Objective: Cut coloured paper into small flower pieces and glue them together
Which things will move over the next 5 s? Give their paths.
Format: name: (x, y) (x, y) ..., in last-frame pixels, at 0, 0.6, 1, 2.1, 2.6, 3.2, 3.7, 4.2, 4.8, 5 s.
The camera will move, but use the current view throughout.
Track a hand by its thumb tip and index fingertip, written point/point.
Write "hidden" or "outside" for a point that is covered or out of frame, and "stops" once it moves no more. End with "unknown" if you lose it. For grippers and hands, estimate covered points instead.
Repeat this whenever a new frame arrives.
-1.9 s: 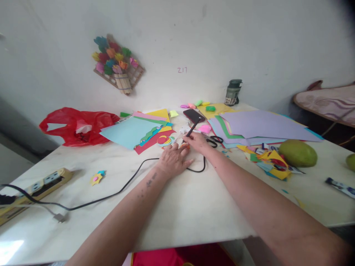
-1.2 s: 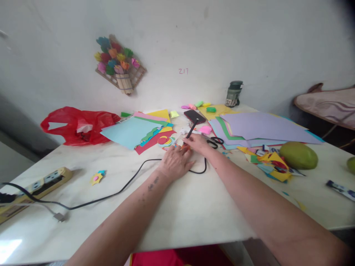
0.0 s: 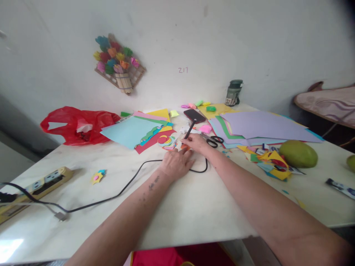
left hand: (193, 160)/(190, 153) (193, 160)/(191, 152) (193, 161)/(190, 152) (193, 161)/(190, 152) (193, 161)/(190, 152) (193, 161)/(190, 152) (193, 161)/(190, 153) (179, 147)/(176, 143) (181, 155)/(179, 145) (182, 154)/(180, 147)

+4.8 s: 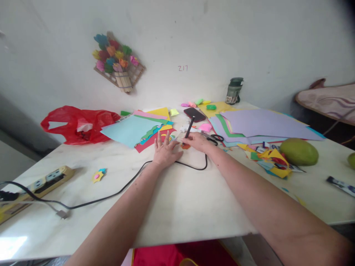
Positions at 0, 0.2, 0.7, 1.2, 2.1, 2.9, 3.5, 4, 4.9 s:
black pen: (189, 129) (189, 129) (189, 129) (189, 129) (189, 129) (189, 129) (199, 126) (199, 130) (195, 130)
right hand: (181, 140)/(182, 141) (181, 140)/(183, 142) (181, 140)/(183, 142) (181, 141)/(183, 143) (181, 140)/(183, 142) (180, 140)/(182, 142) (185, 132)/(185, 136) (186, 132)/(185, 133) (183, 143)/(186, 142)

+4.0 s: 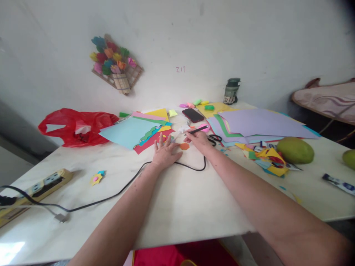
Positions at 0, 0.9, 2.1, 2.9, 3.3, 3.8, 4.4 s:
right hand: (184, 132)/(183, 134) (181, 144)/(184, 143) (181, 143)/(183, 144) (181, 143)/(183, 144) (181, 143)/(183, 144) (182, 143)/(185, 142) (189, 131)/(188, 133)

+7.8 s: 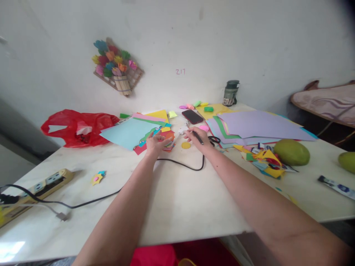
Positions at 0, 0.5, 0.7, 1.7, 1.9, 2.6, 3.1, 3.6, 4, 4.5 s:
black pen: (197, 137) (194, 138) (198, 135) (203, 133) (203, 134) stops
orange paper flower: (169, 136) (179, 137) (185, 132) (190, 131) (190, 131) (189, 133) stops
right hand: (185, 131)/(186, 134) (181, 134)/(182, 137) (187, 129)/(188, 133) (192, 127)/(193, 131) (192, 128)/(193, 132) stops

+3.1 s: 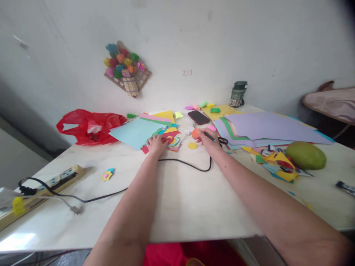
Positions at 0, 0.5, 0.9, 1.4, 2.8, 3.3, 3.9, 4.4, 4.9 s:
black pen: (209, 136) (209, 136) (210, 135) (209, 136) (204, 138) (202, 138) (205, 135) (204, 136) (199, 140)
orange paper flower: (196, 134) (196, 134) (197, 133) (196, 134) (193, 135) (191, 138) (196, 134) (191, 137) (185, 142)
red paper circle: (169, 140) (168, 139) (168, 138) (166, 138) (171, 136) (176, 139) (182, 142) (186, 147) (183, 145)
left hand: (168, 141)/(165, 139) (164, 138)/(162, 138) (163, 134)/(161, 137) (161, 135)/(161, 138) (166, 129)/(168, 135) unknown
right hand: (198, 130)/(197, 134) (198, 131)/(197, 134) (199, 129)/(198, 133) (198, 130)/(197, 134) (194, 131)/(195, 135) (193, 133)/(193, 137) (198, 130)/(199, 134) (193, 133)/(195, 138) (187, 139)/(188, 142)

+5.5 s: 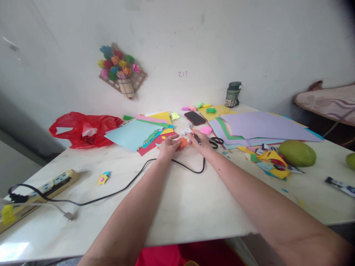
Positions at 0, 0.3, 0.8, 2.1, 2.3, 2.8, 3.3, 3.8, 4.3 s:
left hand: (183, 141)/(180, 137) (183, 139)/(179, 135) (184, 140)/(180, 137) (184, 141)/(181, 144) (184, 140)/(181, 144) (185, 141)/(182, 144) (185, 141)/(182, 144) (176, 133)/(181, 142) (181, 137)/(183, 143)

